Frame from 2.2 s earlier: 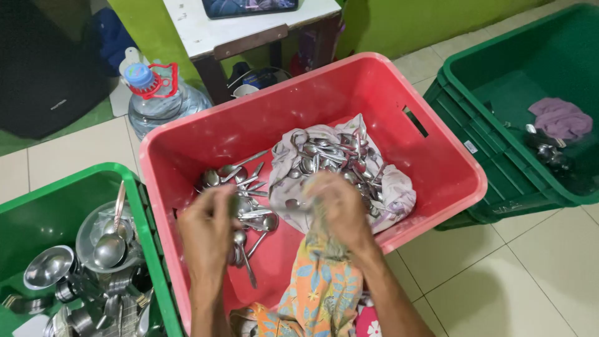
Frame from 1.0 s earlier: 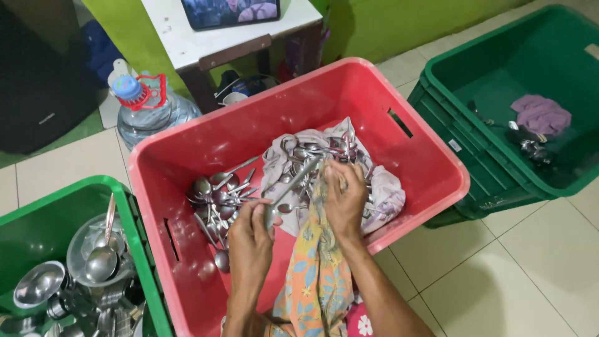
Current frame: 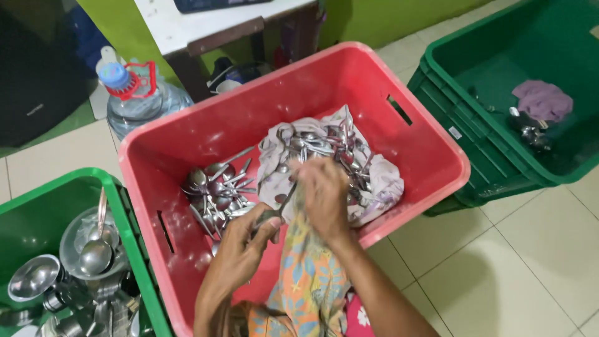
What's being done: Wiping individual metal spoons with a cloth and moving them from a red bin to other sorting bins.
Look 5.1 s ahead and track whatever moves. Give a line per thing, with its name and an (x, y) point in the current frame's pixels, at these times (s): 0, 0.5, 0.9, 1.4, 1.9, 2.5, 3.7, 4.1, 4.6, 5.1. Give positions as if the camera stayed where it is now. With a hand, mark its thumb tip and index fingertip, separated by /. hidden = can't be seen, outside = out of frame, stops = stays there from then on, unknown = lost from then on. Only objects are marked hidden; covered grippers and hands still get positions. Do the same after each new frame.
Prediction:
orange floral cloth: (309, 276) (319, 266) (323, 254) (326, 233) (326, 233) (329, 258) (323, 253) (319, 264) (320, 277) (314, 280)
metal spoon: hidden hidden hidden hidden hidden (319, 184) (316, 185) (319, 193) (310, 195) (304, 206)
left hand: (278, 222)/(276, 238) (203, 180)/(166, 180) (278, 181)/(273, 176) (299, 186)/(288, 186) (303, 163)/(300, 164) (310, 203)/(313, 213) (301, 210)/(310, 221) (306, 207)/(328, 216) (303, 202)/(304, 221) (299, 203)/(302, 227)
right hand: (300, 170)/(293, 168) (377, 172)/(376, 159) (376, 173)/(375, 161) (368, 175)/(365, 163) (367, 177)/(365, 164) (334, 177)/(332, 167) (363, 163)/(350, 158) (341, 172)/(336, 163) (315, 176)/(315, 166) (311, 177)/(307, 179)

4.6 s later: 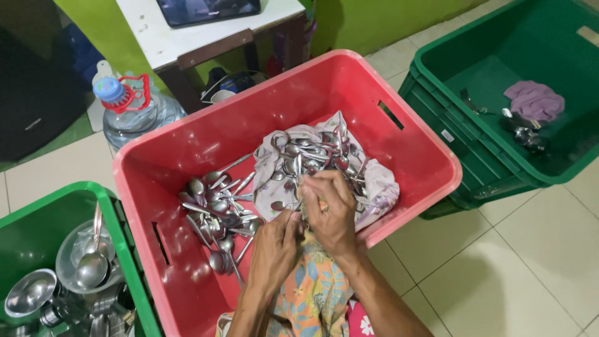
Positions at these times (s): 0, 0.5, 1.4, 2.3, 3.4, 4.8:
orange floral cloth: (314, 292) (307, 296) (317, 276) (304, 279) (311, 276) (308, 281)
metal spoon: (301, 208) (296, 220) hidden (272, 187) (285, 189) (244, 201)
left hand: (295, 216)/(297, 235) (291, 216)/(295, 240) (317, 242)/(299, 247) (261, 200)/(269, 202) (258, 206)/(263, 190) (216, 202)/(231, 210)
right hand: (305, 188)/(305, 179) (301, 190)/(298, 192) (327, 182)/(324, 174) (314, 194)/(323, 174) (338, 182)/(340, 172) (321, 179)/(320, 176)

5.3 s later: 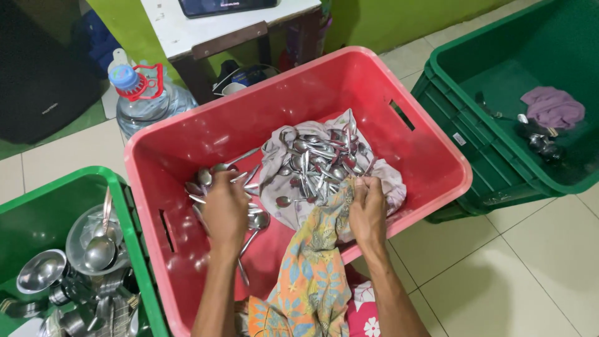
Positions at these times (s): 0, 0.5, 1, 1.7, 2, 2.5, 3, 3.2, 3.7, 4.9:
orange floral cloth: (314, 271) (310, 257) (310, 246) (308, 247) (306, 255) (314, 261) (315, 296) (315, 294) (314, 271) (326, 275)
metal spoon: hidden hidden hidden hidden hidden (298, 182) (297, 187) (296, 189) (295, 194) (305, 192)
left hand: (242, 182)/(236, 178) (298, 210)/(282, 209) (296, 194)/(287, 207) (275, 186)/(275, 188) (280, 196)/(276, 198) (287, 196)/(300, 199) (301, 213)/(307, 228) (300, 211)/(308, 225) (279, 209)/(294, 219) (300, 208)/(299, 211)
right hand: (358, 185)/(356, 183) (347, 182)/(350, 183) (344, 184)/(349, 187) (342, 186)/(346, 190) (340, 189)/(345, 191) (338, 193)/(342, 176) (306, 206)/(298, 201) (313, 197)/(304, 193) (345, 179)/(341, 168) (327, 185)/(324, 183)

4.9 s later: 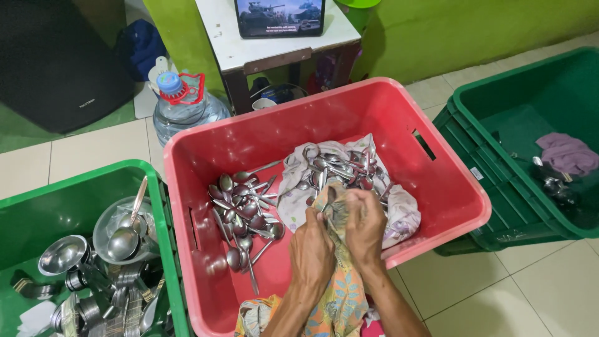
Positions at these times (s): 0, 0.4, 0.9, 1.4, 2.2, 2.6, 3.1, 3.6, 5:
orange floral cloth: (342, 286) (340, 274) (340, 300) (326, 294) (318, 304) (322, 294) (323, 290) (326, 295) (391, 269)
metal spoon: (327, 203) (335, 201) (346, 198) (316, 203) (301, 199) hidden hidden hidden hidden
left hand: (321, 218)/(319, 221) (313, 210)/(308, 211) (352, 233)/(342, 210) (319, 209)/(312, 203) (298, 198)/(305, 192) (306, 214)/(317, 205) (210, 199)/(191, 188) (358, 238)/(330, 212) (395, 235)/(379, 191)
right hand: (350, 198)/(346, 196) (371, 192)/(364, 191) (347, 200)/(344, 195) (320, 218)/(322, 210) (306, 207)/(301, 193) (329, 206)/(320, 199) (359, 213)/(351, 203) (358, 212)/(356, 203) (445, 238)/(444, 225)

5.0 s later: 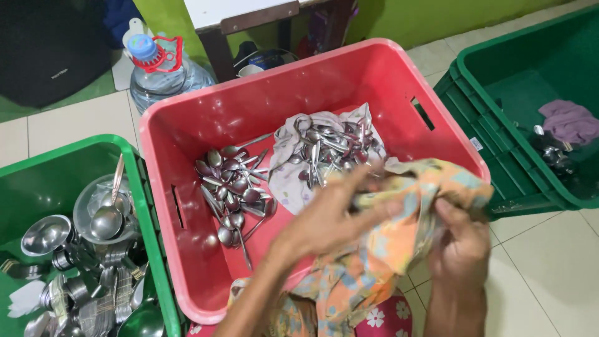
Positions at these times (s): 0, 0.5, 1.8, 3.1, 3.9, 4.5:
orange floral cloth: (388, 243) (371, 241) (345, 256) (360, 246) stops
left hand: (395, 209)/(378, 162) (300, 165)/(304, 161) (313, 177)/(318, 175) (335, 194)/(335, 186) (348, 202)/(347, 203) (344, 202)/(344, 212)
right hand: (447, 210)/(447, 197) (404, 173)/(408, 165) (324, 186)/(331, 190) (380, 169)/(376, 159) (376, 171)/(371, 160) (384, 160)/(372, 170)

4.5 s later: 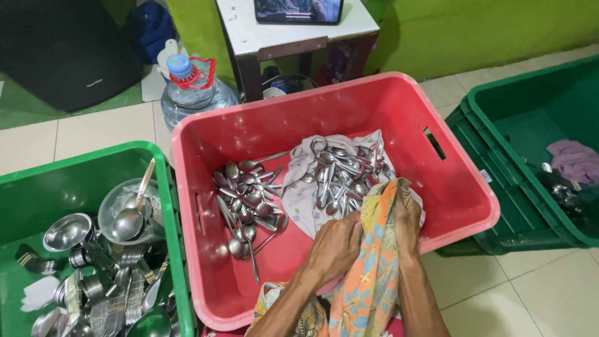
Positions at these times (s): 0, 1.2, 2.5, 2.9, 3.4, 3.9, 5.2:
orange floral cloth: (370, 271) (353, 268) (359, 264) (355, 285) (358, 277) (367, 248) (360, 272)
metal spoon: hidden (330, 192) (331, 194) (301, 173) hidden hidden hidden
left hand: (360, 223)/(359, 232) (326, 207)/(341, 194) (331, 186)/(326, 184) (287, 168)/(294, 168) (253, 201)/(238, 189) (311, 197)/(308, 200) (346, 227)/(349, 231)
right hand: (397, 186)/(385, 195) (353, 201)/(348, 202) (373, 213)/(363, 209) (330, 232)/(330, 233) (389, 189)/(386, 195) (401, 192)/(395, 185) (367, 191)/(359, 185)

